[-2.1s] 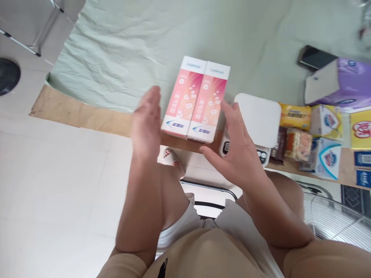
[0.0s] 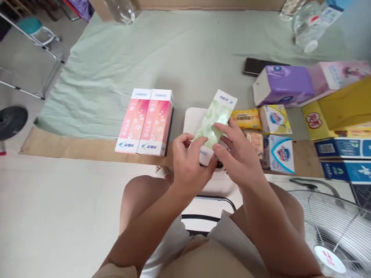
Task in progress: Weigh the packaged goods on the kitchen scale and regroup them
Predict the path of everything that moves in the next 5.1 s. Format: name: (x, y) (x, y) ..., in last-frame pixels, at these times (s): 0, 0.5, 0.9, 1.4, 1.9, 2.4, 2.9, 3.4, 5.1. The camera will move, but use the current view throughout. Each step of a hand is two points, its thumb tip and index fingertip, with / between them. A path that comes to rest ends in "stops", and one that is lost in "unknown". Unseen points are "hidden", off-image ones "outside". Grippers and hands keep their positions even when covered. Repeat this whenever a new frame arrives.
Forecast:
pink toothpaste box: (134, 120) (134, 120) (133, 123) (131, 123) (125, 123) (118, 124) (125, 122) (121, 122) hidden
pink toothpaste box: (156, 122) (156, 122) (156, 122) (156, 123) (151, 124) (146, 125) (151, 123) (147, 123) hidden
green toothpaste box: (213, 126) (203, 127) (194, 124) (169, 122) (170, 123) (162, 129) (163, 127) (164, 124) (148, 125)
left hand: (214, 151)/(209, 138) (84, 147)/(77, 145) (108, 120)/(125, 116) (122, 127)/(136, 112) (118, 126)/(130, 112) (112, 127)/(124, 115) (118, 123)/(128, 110) (115, 123)/(126, 109) unknown
right hand: (211, 145)/(210, 125) (208, 141)/(212, 125) (186, 152)/(195, 123) (160, 145)/(174, 119) (169, 140)/(172, 120) (152, 152)/(162, 129) (153, 180)/(162, 153) (149, 180)/(154, 154) (132, 155)/(144, 149)

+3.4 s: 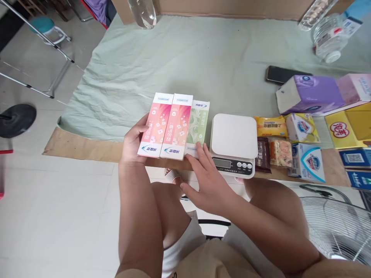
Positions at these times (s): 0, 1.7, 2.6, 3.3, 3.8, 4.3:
pink toothpaste box: (156, 125) hidden (126, 130) (125, 130) (124, 124) (124, 124)
pink toothpaste box: (177, 127) hidden (150, 129) (149, 128) (144, 124) (144, 124)
green toothpaste box: (198, 128) (178, 128) (172, 132) (170, 131) (167, 130) (167, 130)
right hand: (181, 184)/(182, 158) (160, 158)/(170, 151) (160, 164)/(163, 149) (155, 162)/(161, 148) (314, 166)/(318, 149) outside

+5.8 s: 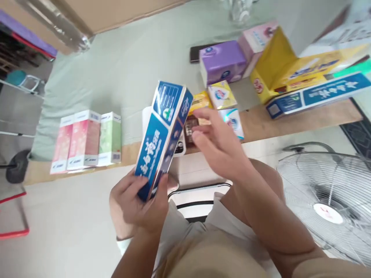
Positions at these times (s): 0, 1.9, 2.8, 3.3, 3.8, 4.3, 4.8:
blue toothpaste box: (162, 139) (127, 105) (126, 136) (120, 134) stops
blue toothpaste box: (319, 94) (319, 94) (319, 94) (319, 94) (310, 93) (303, 94) (334, 117)
left hand: (198, 174)/(183, 157) (122, 144)/(125, 127) (87, 157)/(76, 149) (38, 146)/(43, 145) (274, 118)/(284, 121) (289, 112)/(297, 106) (280, 157)/(304, 133)
right hand: (195, 132)/(190, 113) (132, 137)/(127, 107) (126, 147)/(128, 129) (136, 146)/(127, 139) (302, 112)/(317, 100) (316, 113)/(337, 104) outside

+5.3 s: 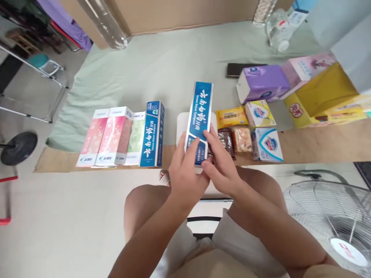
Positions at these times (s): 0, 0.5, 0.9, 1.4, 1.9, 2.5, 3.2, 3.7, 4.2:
blue toothpaste box: (200, 120) (195, 126) (196, 123) (192, 125) (168, 128) (175, 126) (172, 127) (169, 113) (169, 113)
left hand: (207, 156)/(197, 139) (198, 165)/(188, 143) (198, 162)/(195, 146) (188, 162)/(182, 142) (160, 166)/(154, 147) (158, 159)/(162, 147) (161, 157)/(163, 147) (240, 153)/(245, 140) unknown
right hand: (200, 163)/(204, 129) (203, 157)/(202, 132) (203, 160)/(191, 140) (194, 160)/(189, 138) (171, 166)/(160, 143) (172, 160)/(166, 146) (174, 162)/(167, 149) (320, 142)/(330, 130) outside

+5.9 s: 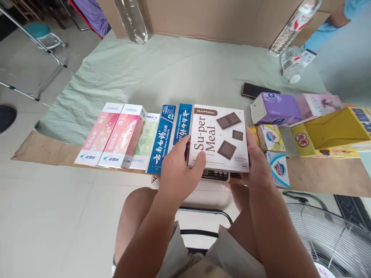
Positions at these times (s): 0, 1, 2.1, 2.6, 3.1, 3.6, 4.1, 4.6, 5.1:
white Su-per Meal box: (219, 138) (209, 130) (154, 131) (157, 125) stops
blue and white soap box: (279, 169) (279, 169) (279, 169) (279, 169) (281, 165) (289, 171) (247, 154) (216, 142) (217, 142)
left hand: (200, 150)/(196, 136) (181, 162)/(181, 123) (109, 147)/(117, 139) (289, 203)/(290, 177) (273, 180)/(283, 159) (281, 182)/(290, 164) (248, 172)/(261, 148) (226, 169)/(214, 142) (229, 169)/(213, 140)

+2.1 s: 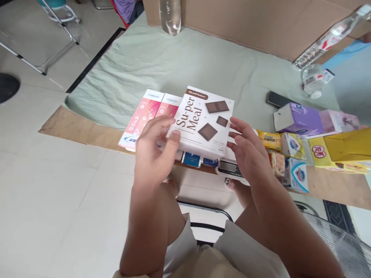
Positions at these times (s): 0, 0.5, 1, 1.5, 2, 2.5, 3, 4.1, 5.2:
blue and white soap box: (296, 175) (296, 175) (300, 171) (309, 176) (284, 155) (253, 141) (255, 141) (239, 110) (243, 114)
yellow and white soap box: (293, 146) (293, 146) (293, 146) (293, 146) (293, 146) (293, 146) (293, 146) hidden (315, 139)
left hand: (176, 130)/(177, 123) (348, 197)/(344, 176) (292, 183)/(303, 166) (300, 186)/(310, 170) (281, 172)/(301, 151) (263, 166)/(253, 141) (268, 167)/(253, 139) (279, 155)/(274, 143) (274, 156)/(273, 146)

